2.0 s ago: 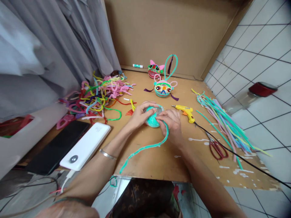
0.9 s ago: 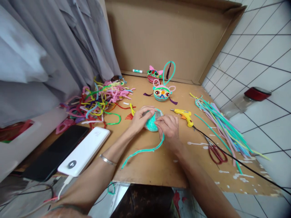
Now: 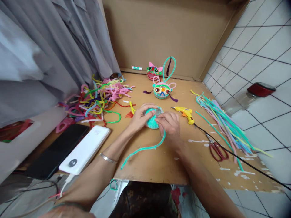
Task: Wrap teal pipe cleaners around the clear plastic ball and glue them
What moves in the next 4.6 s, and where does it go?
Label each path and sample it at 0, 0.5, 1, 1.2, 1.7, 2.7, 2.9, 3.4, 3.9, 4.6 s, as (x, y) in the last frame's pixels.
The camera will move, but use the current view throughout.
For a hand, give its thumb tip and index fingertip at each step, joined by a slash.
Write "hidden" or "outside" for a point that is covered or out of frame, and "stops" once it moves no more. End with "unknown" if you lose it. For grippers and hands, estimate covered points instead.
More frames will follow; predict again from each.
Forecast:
long teal pipe cleaner: (148, 148) (148, 148) (147, 147) (147, 147) (147, 146) (149, 149) (151, 148) (153, 147) (159, 147) (157, 142)

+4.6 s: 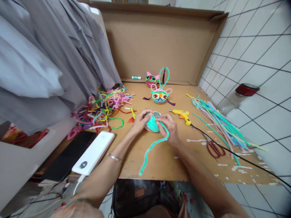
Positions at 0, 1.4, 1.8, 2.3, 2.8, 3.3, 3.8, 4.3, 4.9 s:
long teal pipe cleaner: (157, 142) (142, 121) (154, 93) (134, 100) (132, 99) (133, 99) (135, 97) stops
yellow hot glue gun: (183, 114) (183, 114) (183, 114) (183, 114) (181, 113) (179, 104) (172, 106) stops
left hand: (153, 115)/(153, 114) (161, 130)/(161, 115) (160, 130)/(161, 115) (158, 127)/(157, 111) (156, 124)/(152, 109) (157, 125)/(153, 109) (157, 126)/(154, 110) stops
right hand: (158, 122)/(154, 121) (160, 119)/(158, 120) (156, 112)/(160, 118) (160, 106)/(161, 104) (178, 115)/(187, 116) (179, 111)/(182, 107) (173, 113)/(176, 107) stops

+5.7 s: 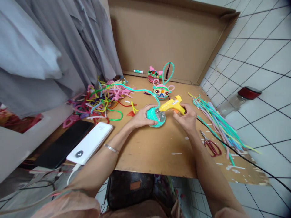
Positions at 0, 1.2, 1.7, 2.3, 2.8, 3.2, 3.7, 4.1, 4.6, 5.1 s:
long teal pipe cleaner: (139, 90) (139, 91) (139, 91) (139, 90) (140, 90) (144, 88) (158, 88) (166, 104) (152, 112) (148, 114)
yellow hot glue gun: (173, 104) (175, 104) (174, 104) (177, 103) (180, 111) (182, 113) stops
right hand: (174, 112)/(177, 106) (176, 111)/(178, 106) (175, 111)/(178, 106) (177, 110)/(179, 106) (180, 113)/(184, 113) (172, 109)/(176, 102) (164, 109)/(163, 109) (164, 115)/(163, 117) (163, 119)/(158, 120) (162, 121)/(156, 122)

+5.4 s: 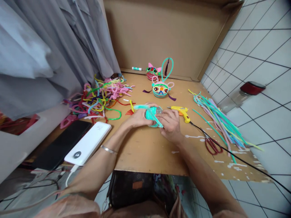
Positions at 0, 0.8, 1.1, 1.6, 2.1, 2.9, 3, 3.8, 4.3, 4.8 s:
long teal pipe cleaner: (150, 111) (147, 126) (144, 126) (138, 129) (141, 128) (141, 132) (141, 133) (143, 126) stops
left hand: (155, 124)/(158, 108) (153, 106)/(156, 109) (154, 110)/(156, 108) (154, 113)/(156, 107) (152, 114)/(156, 108) (153, 109)/(154, 108) stops

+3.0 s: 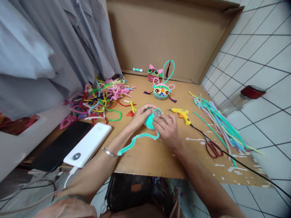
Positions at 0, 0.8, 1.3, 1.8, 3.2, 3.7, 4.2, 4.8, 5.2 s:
long teal pipe cleaner: (141, 135) (143, 128) (143, 128) (146, 128) (149, 120) (159, 112) (157, 121) (141, 134) (135, 127)
right hand: (156, 125)/(152, 125) (156, 124)/(153, 124) (157, 123)/(153, 123) (158, 124)/(153, 123) (157, 125)/(152, 123) (158, 124)/(155, 122) (156, 125)/(153, 124) (163, 119)/(163, 107) (164, 119)/(163, 107)

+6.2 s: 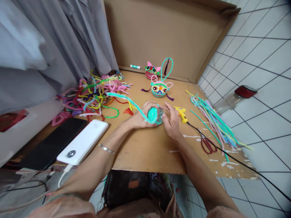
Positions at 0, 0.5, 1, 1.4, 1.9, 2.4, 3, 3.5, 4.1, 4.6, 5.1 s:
clear plastic ball wrapped in teal: (155, 116) (155, 115) (156, 113) (155, 114) (159, 119) (156, 115) (155, 115) (151, 109) (153, 111) (154, 112) (156, 114)
long teal pipe cleaner: (131, 102) (132, 97) (139, 88) (144, 85) (159, 88) (147, 79) (146, 91) (128, 86) (135, 82) (137, 89) (139, 91)
yellow hot glue gun: (181, 113) (181, 113) (181, 113) (181, 113) (181, 113) (181, 113) (179, 111) (182, 105) (184, 97) (180, 96) (181, 92)
left hand: (157, 125)/(158, 109) (157, 126)/(158, 108) (158, 124)/(157, 106) (158, 124)/(155, 105) (159, 129)/(163, 111) (158, 125)/(158, 106) (157, 121)/(153, 104) (152, 111)/(151, 99) (157, 118)/(150, 100) (158, 119)/(151, 103) (160, 123)/(156, 106)

